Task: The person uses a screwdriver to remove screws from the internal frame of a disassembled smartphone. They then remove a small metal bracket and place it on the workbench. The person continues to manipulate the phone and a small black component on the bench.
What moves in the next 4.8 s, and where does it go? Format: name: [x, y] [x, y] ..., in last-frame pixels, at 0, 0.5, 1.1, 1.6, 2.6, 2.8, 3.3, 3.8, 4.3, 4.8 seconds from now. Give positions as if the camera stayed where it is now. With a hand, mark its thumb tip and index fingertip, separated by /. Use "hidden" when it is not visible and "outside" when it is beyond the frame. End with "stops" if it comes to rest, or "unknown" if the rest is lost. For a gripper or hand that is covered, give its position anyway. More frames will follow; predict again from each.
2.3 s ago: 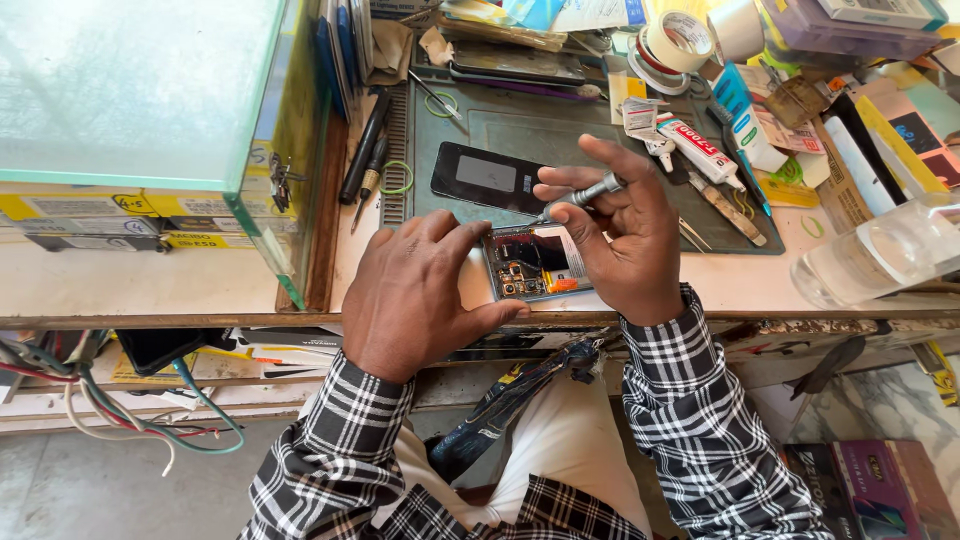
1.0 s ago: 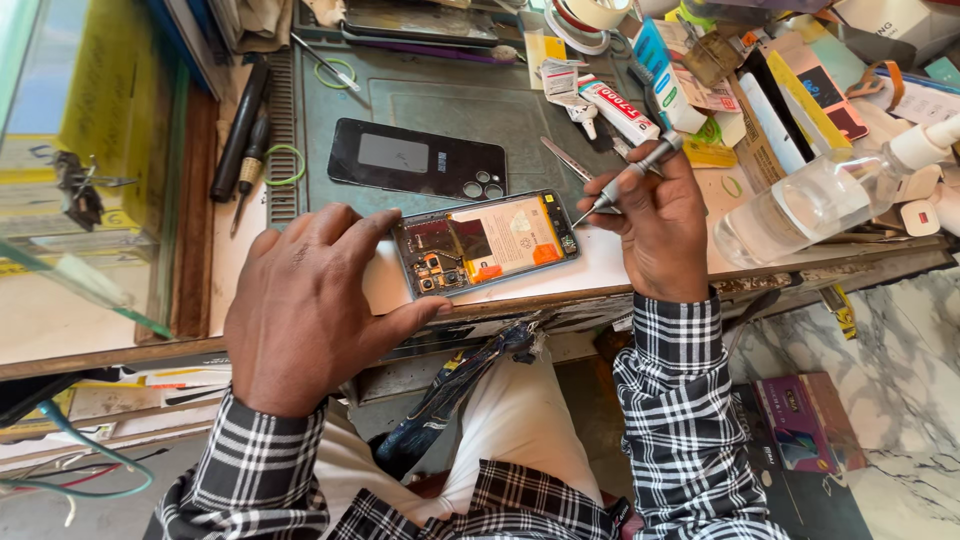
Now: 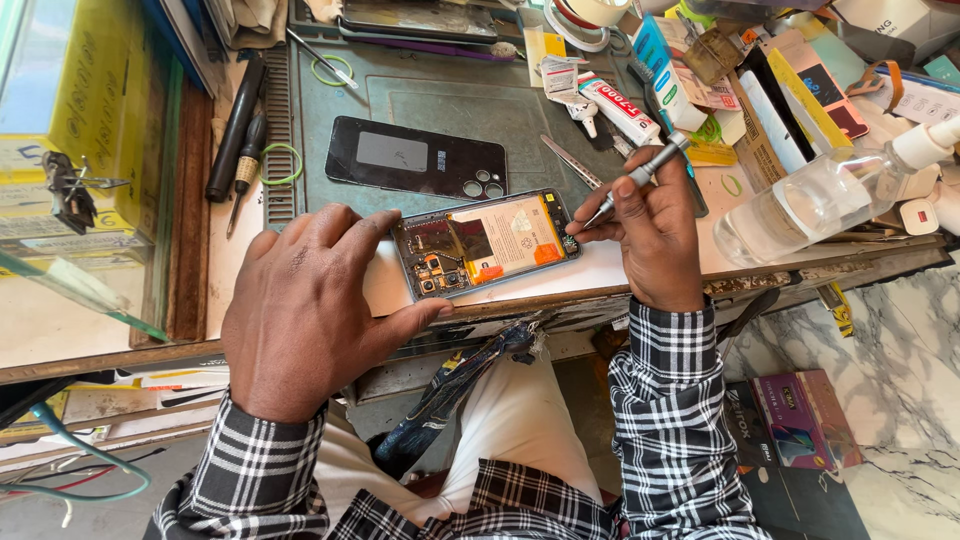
grey precision screwdriver: [634, 180] [599, 149] [444, 174] [446, 179] [436, 181] stops
right hand: [624, 179]/[627, 168] [556, 172]/[588, 126] [425, 200]/[439, 104] [417, 207]/[432, 113] [449, 192]/[411, 118] [456, 193]/[416, 116] [459, 193]/[424, 114] [459, 193]/[422, 113] [467, 197]/[418, 105] [413, 204]/[425, 109]

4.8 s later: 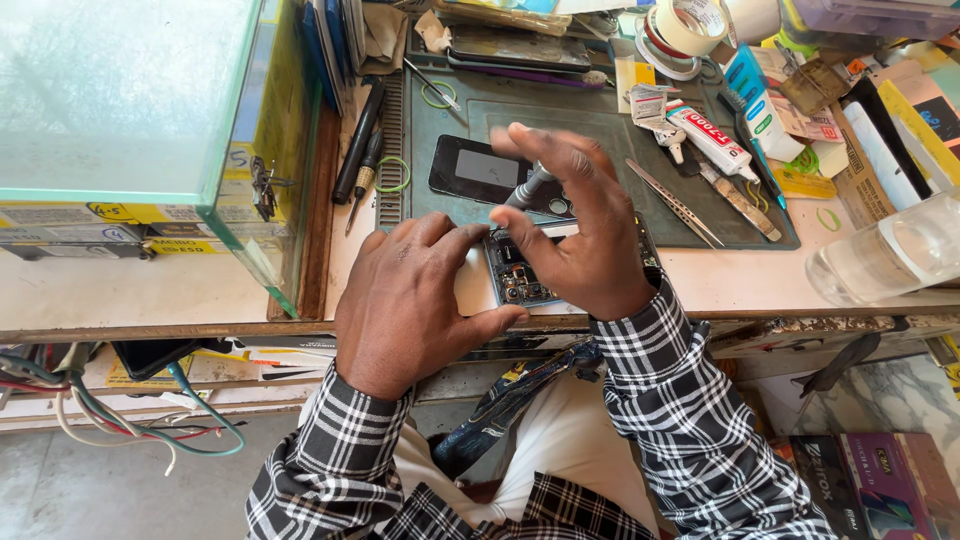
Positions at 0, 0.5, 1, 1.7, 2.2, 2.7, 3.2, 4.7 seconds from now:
grey precision screwdriver: [523, 192] [560, 175] [551, 189] [610, 182] [724, 214] [716, 221] [729, 224] [737, 217]
left hand: [519, 316]/[477, 231] [518, 312]/[482, 225] [515, 311]/[481, 228] [517, 308]/[481, 227] [503, 314]/[471, 228] [498, 315]/[467, 230] [502, 314]/[466, 230] [549, 329]/[539, 206]
right hand: [496, 216]/[519, 129] [534, 194]/[590, 101] [532, 208]/[564, 130] [590, 194]/[643, 108] [716, 206]/[731, 197] [714, 215]/[721, 208] [731, 218]/[729, 210] [750, 201]/[735, 194]

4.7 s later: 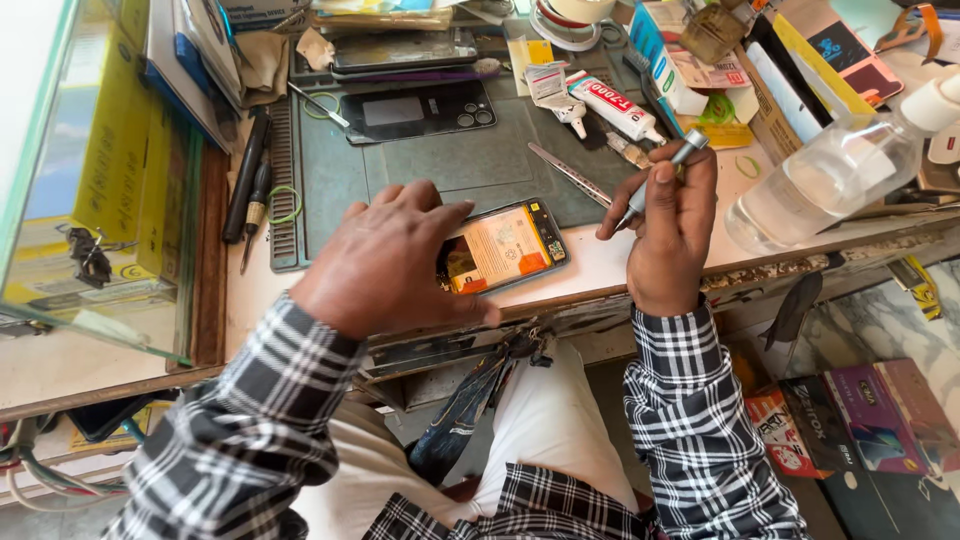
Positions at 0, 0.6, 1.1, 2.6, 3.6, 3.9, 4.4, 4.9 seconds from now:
grey precision screwdriver: [660, 180] [655, 182] [611, 162] [513, 165] [579, 142] [572, 184] [648, 311] [637, 393]
opened blue smartphone: [483, 252] [473, 228] [420, 152] [435, 147] [457, 163] [470, 196] [531, 284] [531, 371]
left hand: [491, 324]/[467, 203] [471, 275]/[455, 203] [416, 203]/[417, 98] [437, 193]/[423, 88] [448, 219]/[441, 75] [457, 252]/[464, 94] [446, 391]/[393, 316] [464, 404]/[475, 395]
right hand: [667, 163]/[655, 157] [652, 165]/[641, 160] [583, 158]/[580, 164] [540, 173]/[523, 158] [551, 126]/[540, 116] [539, 187]/[538, 193] [614, 290]/[594, 277] [601, 379]/[595, 378]

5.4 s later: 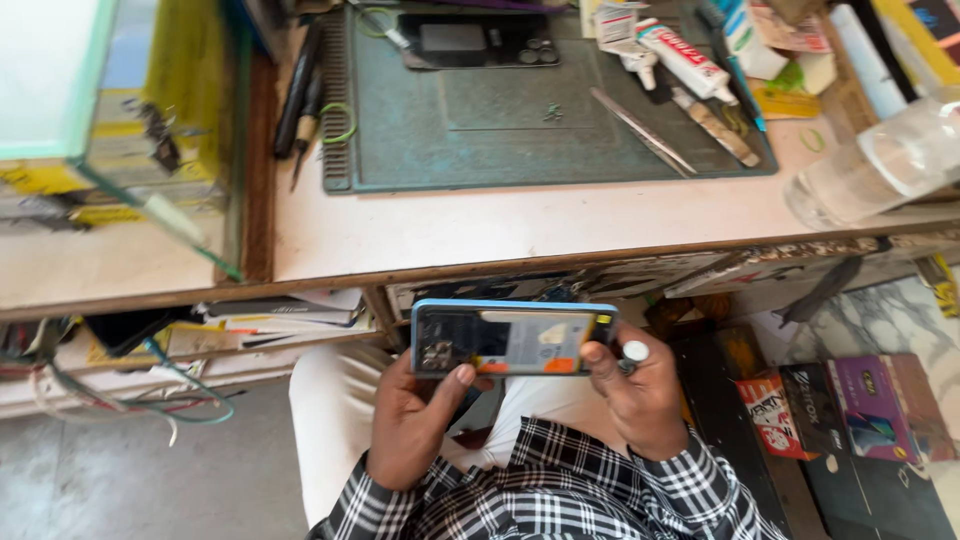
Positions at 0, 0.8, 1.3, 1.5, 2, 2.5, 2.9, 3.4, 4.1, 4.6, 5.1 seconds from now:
grey precision screwdriver: [631, 357] [599, 156] [605, 134] stops
opened blue smartphone: [513, 339] [486, 352] [489, 368] [495, 366] [472, 367] [484, 359] [483, 358] [479, 361] [451, 401] [454, 407] [456, 407]
thin SIM ejector pin: hidden hidden hidden hidden hidden [239, 116] [235, 117] [245, 84] [491, 341] [472, 351] [473, 352]
left hand: [466, 366]/[475, 357] [444, 365]/[451, 355] [448, 369]/[457, 360] [447, 367]/[457, 350] [423, 363]/[434, 354] [438, 352]/[449, 347] [437, 350]/[445, 348] [431, 353]/[442, 348] [419, 367]/[436, 344] [449, 376]/[445, 354] [453, 377]/[448, 354]
right hand: [592, 349]/[575, 351] [603, 174]/[598, 132] [752, 321]/[747, 309] [739, 279]/[728, 273] [244, 122]/[225, 90] [250, 98]/[248, 99] [247, 114]/[249, 107] [270, 78]/[279, 72] [508, 346]/[502, 323] [488, 356]/[485, 339] [483, 361]/[483, 352]

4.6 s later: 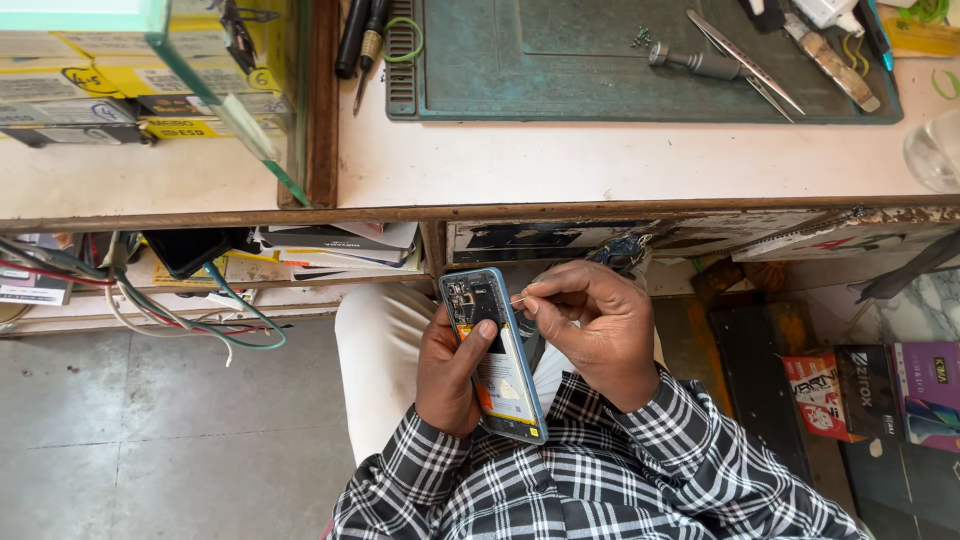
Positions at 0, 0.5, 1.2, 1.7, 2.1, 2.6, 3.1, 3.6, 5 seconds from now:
opened blue smartphone: [494, 355] [495, 355] [485, 343] [477, 339] [477, 303] [530, 120] [528, 143] [531, 147] [548, 138]
thin SIM ejector pin: [518, 301] [519, 302] [499, 208] [271, 27] hidden hidden hidden hidden hidden
small SIM tray bracket: hidden hidden hidden hidden hidden [602, 76] [602, 85] [598, 95] [626, 68]
left hand: [490, 325]/[487, 303] [494, 326]/[491, 304] [480, 314]/[476, 295] [473, 311]/[469, 295] [492, 284]/[479, 241] [565, 79]/[556, 42] [563, 110]/[553, 68] [570, 114]/[552, 76] [582, 99]/[558, 65]
right hand: [534, 308]/[532, 290] [528, 312]/[529, 303] [517, 213]/[525, 193] [290, 26]/outside [531, 148]/[514, 146] [612, 70]/[593, 72] [609, 81]/[594, 80] [599, 90]/[599, 99] [646, 64]/[629, 76]

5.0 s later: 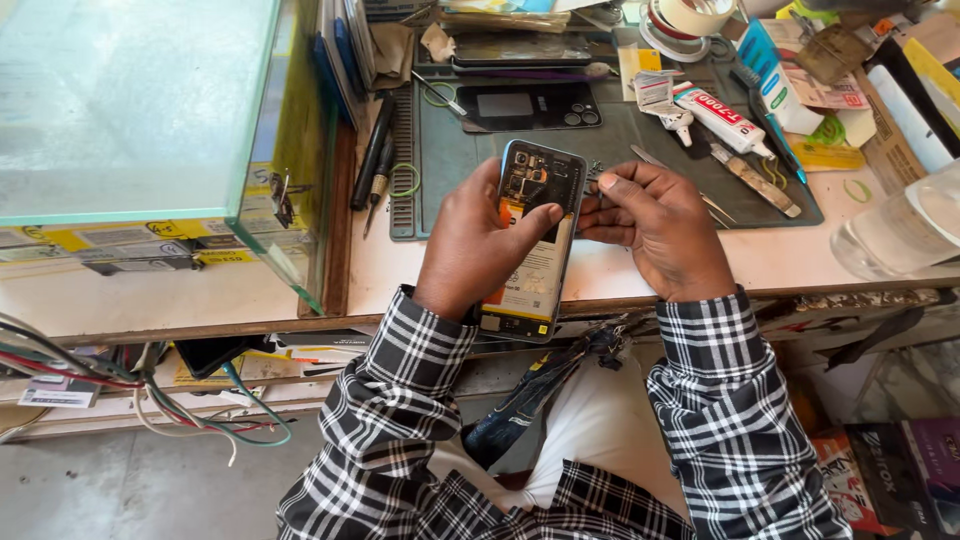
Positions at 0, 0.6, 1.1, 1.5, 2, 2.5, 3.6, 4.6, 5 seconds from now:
grey precision screwdriver: [641, 186] [641, 186] [641, 186] [641, 186] [641, 186] [641, 186] [635, 187] [697, 150] [697, 150]
opened blue smartphone: [531, 240] [497, 220] [499, 216] [498, 217] [481, 225] [484, 223] [492, 230] [495, 225] [513, 220]
small SIM tray bracket: [591, 183] [607, 174] [614, 131] [606, 148] stops
small flat black pry piece: [696, 148] [696, 148] [696, 148] [696, 148] [696, 148] [696, 148] hidden [720, 183] [626, 303]
metal tweezers: [682, 185] [682, 185] [682, 185] [682, 185] [682, 185] [682, 185] [666, 176] [717, 171] [739, 169]
left hand: [556, 209]/[535, 182] [514, 174]/[497, 160] [516, 171]/[496, 159] [496, 176]/[491, 159] [479, 182]/[481, 151] [483, 181]/[478, 153] [491, 185]/[489, 159] [492, 183]/[487, 156] [509, 181]/[500, 143]
right hand: [609, 177]/[597, 186] [621, 166]/[619, 169] [620, 132]/[627, 125] [642, 152]/[643, 136] [522, 311]/[534, 279] [690, 147]/[703, 151] [657, 183]/[676, 177] [650, 184]/[682, 150] [562, 298]/[582, 249]

